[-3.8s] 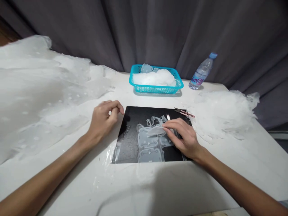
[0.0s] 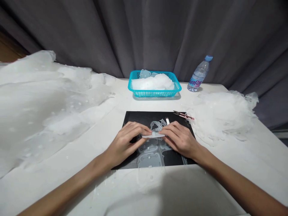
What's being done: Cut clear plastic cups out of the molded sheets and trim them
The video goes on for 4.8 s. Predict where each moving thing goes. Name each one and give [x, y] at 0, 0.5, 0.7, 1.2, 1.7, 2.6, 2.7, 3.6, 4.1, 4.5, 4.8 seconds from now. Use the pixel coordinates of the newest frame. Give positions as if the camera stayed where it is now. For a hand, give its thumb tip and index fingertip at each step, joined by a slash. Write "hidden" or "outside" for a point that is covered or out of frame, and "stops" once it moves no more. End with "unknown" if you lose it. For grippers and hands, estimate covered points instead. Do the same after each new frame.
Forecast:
translucent cut-out plastic piece: [153, 136] [149, 136] [150, 134] [153, 138] [152, 137] [148, 134] [148, 134] [150, 135] [149, 133] [143, 123] [147, 126]
left hand: [146, 137]/[151, 135] [145, 136]/[150, 135] [145, 136]/[148, 135] [145, 139]/[150, 139] [149, 141]/[151, 137] [148, 136]/[151, 134] [147, 135]/[151, 134] [145, 134]/[151, 135] [144, 133]/[150, 132] [142, 122]/[149, 120] [140, 119]/[155, 119]
right hand: [163, 135]/[160, 134] [162, 135]/[160, 132] [163, 136]/[161, 134] [161, 136]/[159, 134] [160, 139]/[160, 138] [158, 142]/[159, 131] [160, 137]/[160, 131] [161, 138]/[160, 136] [163, 134]/[164, 126] [163, 128]/[166, 118] [164, 124]/[166, 119]

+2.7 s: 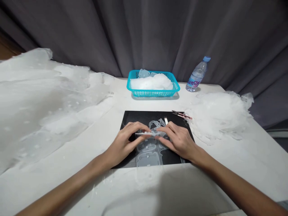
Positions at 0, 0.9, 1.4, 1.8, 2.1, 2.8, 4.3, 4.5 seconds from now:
translucent cut-out plastic piece: [147, 133] [149, 135] [147, 133] [141, 123] [146, 126] [149, 134] [150, 135] [152, 138]
white craft knife: [166, 122] [166, 122] [166, 122] [166, 122] [166, 122] [171, 129] stops
left hand: [145, 135]/[149, 134] [144, 134]/[150, 134] [142, 133]/[149, 132] [140, 122]/[147, 120] [139, 119]/[154, 119] [151, 134]/[158, 131] [142, 121]/[158, 125] [149, 128]/[160, 129]
right hand: [159, 137]/[159, 131] [160, 138]/[158, 136] [161, 134]/[163, 126] [162, 128]/[165, 118] [163, 124]/[164, 119] [167, 119]/[168, 117] [166, 125]/[166, 122] [166, 126]/[164, 127]

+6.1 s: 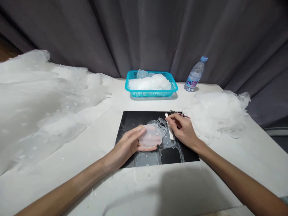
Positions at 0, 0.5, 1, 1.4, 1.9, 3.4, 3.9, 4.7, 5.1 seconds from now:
translucent cut-out plastic piece: [150, 136] [147, 146] [150, 149] [150, 151] [142, 152] [140, 162] [140, 163] [141, 163] [143, 160]
pink-handled thread snips: [180, 113] [180, 113] [178, 112] [170, 121] [161, 140] [158, 146] [158, 147] [159, 145] [173, 117]
left hand: [148, 128]/[156, 130] [155, 144]/[144, 137] [155, 139]/[154, 142] [153, 138]/[152, 142] [151, 135]/[150, 144] [154, 145]/[151, 157] [155, 147]/[154, 157] [154, 148]/[155, 156] [155, 147]/[155, 152]
right hand: [167, 120]/[166, 122] [156, 136]/[158, 142] [180, 111]/[179, 113] [173, 118]/[168, 120] [160, 145]/[153, 132] [164, 151]/[153, 140] [164, 152]/[156, 142] [166, 148]/[157, 141] [174, 118]/[170, 113]

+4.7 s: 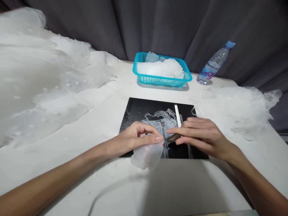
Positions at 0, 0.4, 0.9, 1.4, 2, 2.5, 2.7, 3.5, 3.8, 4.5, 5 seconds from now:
translucent cut-out plastic piece: [147, 154] [149, 151] [151, 149] [155, 148] [164, 130] [163, 129] [163, 128] [160, 133] [155, 139] [153, 138] [149, 131]
pink-handled thread snips: [176, 137] [187, 107] [190, 105] [192, 103] [195, 104] [195, 104] [195, 104] [195, 104] [195, 104] [188, 104] [177, 129]
left hand: [163, 139]/[163, 147] [164, 138]/[162, 143] [165, 139]/[161, 144] [164, 138]/[160, 142] [158, 131]/[158, 131] [149, 135]/[166, 134] [148, 136]/[166, 133] [161, 134]/[164, 131] [163, 142]/[162, 123] [166, 140]/[156, 137] [154, 135]/[161, 133]
right hand: [178, 141]/[167, 131] [186, 110]/[181, 103] [185, 105]/[185, 102] [188, 104]/[186, 99] [174, 133]/[167, 130] [184, 139]/[169, 137] [183, 136]/[170, 136] [167, 136]/[162, 134] [169, 134]/[162, 132] [191, 104]/[187, 105] [170, 133]/[163, 127]

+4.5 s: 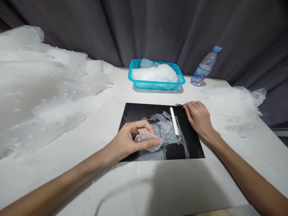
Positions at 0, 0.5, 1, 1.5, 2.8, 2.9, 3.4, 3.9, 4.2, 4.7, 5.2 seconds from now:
translucent cut-out plastic piece: [148, 142] [145, 135] [147, 135] [147, 137] [147, 137] [148, 136] [147, 137] [147, 141] stops
pink-handled thread snips: [182, 106] [171, 132] [166, 132] [165, 133] [165, 131] [171, 124] [179, 109] [166, 129] [164, 133] stops
left hand: [162, 143]/[152, 140] [151, 139]/[157, 136] [152, 138]/[156, 136] [150, 141]/[157, 138] [151, 141]/[156, 138] [151, 140]/[155, 137] [155, 136]/[155, 134] [158, 138]/[155, 139] [158, 139]/[155, 140] [158, 139]/[156, 141] [157, 139]/[157, 140]
right hand: [185, 106]/[182, 107] [166, 136]/[159, 130] [167, 134]/[157, 129] [167, 135]/[157, 129] [168, 132]/[159, 127] [172, 123]/[163, 119] [177, 110]/[174, 105] [167, 132]/[160, 132] [166, 135]/[159, 135] [166, 136]/[159, 137] [165, 136]/[159, 138]

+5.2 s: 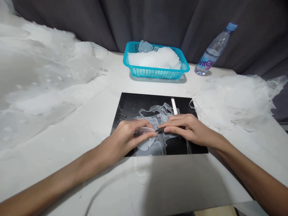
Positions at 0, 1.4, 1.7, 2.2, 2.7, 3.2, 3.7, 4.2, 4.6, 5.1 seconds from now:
translucent cut-out plastic piece: [145, 137] [144, 135] [143, 135] [142, 133] [139, 130] [143, 72] hidden hidden hidden hidden
pink-handled thread snips: [164, 129] [186, 98] [187, 98] [186, 96] [191, 94] stops
white craft knife: [175, 109] [175, 109] [175, 109] [175, 109] [175, 109] [182, 106] [187, 96] [209, 101] [200, 121] [192, 127]
clear molded plastic sheet: [162, 136] [162, 136] [162, 136] [162, 136] [162, 136] [162, 136] [161, 136] [154, 126] stops
left hand: [156, 134]/[156, 134] [157, 132]/[154, 129] [156, 132]/[153, 130] [156, 128]/[152, 116] [151, 124]/[150, 117] [146, 57]/[136, 58] [167, 138]/[168, 115] [155, 124]/[154, 96] [158, 140]/[165, 126] [159, 141]/[164, 124]
right hand: [165, 130]/[158, 132] [181, 99]/[179, 94] [181, 100]/[178, 94] [181, 100]/[177, 92] [169, 114]/[170, 103] [179, 112]/[175, 111] [177, 101]/[176, 106] [179, 108]/[178, 117] [170, 122]/[169, 121] [170, 125]/[167, 127]

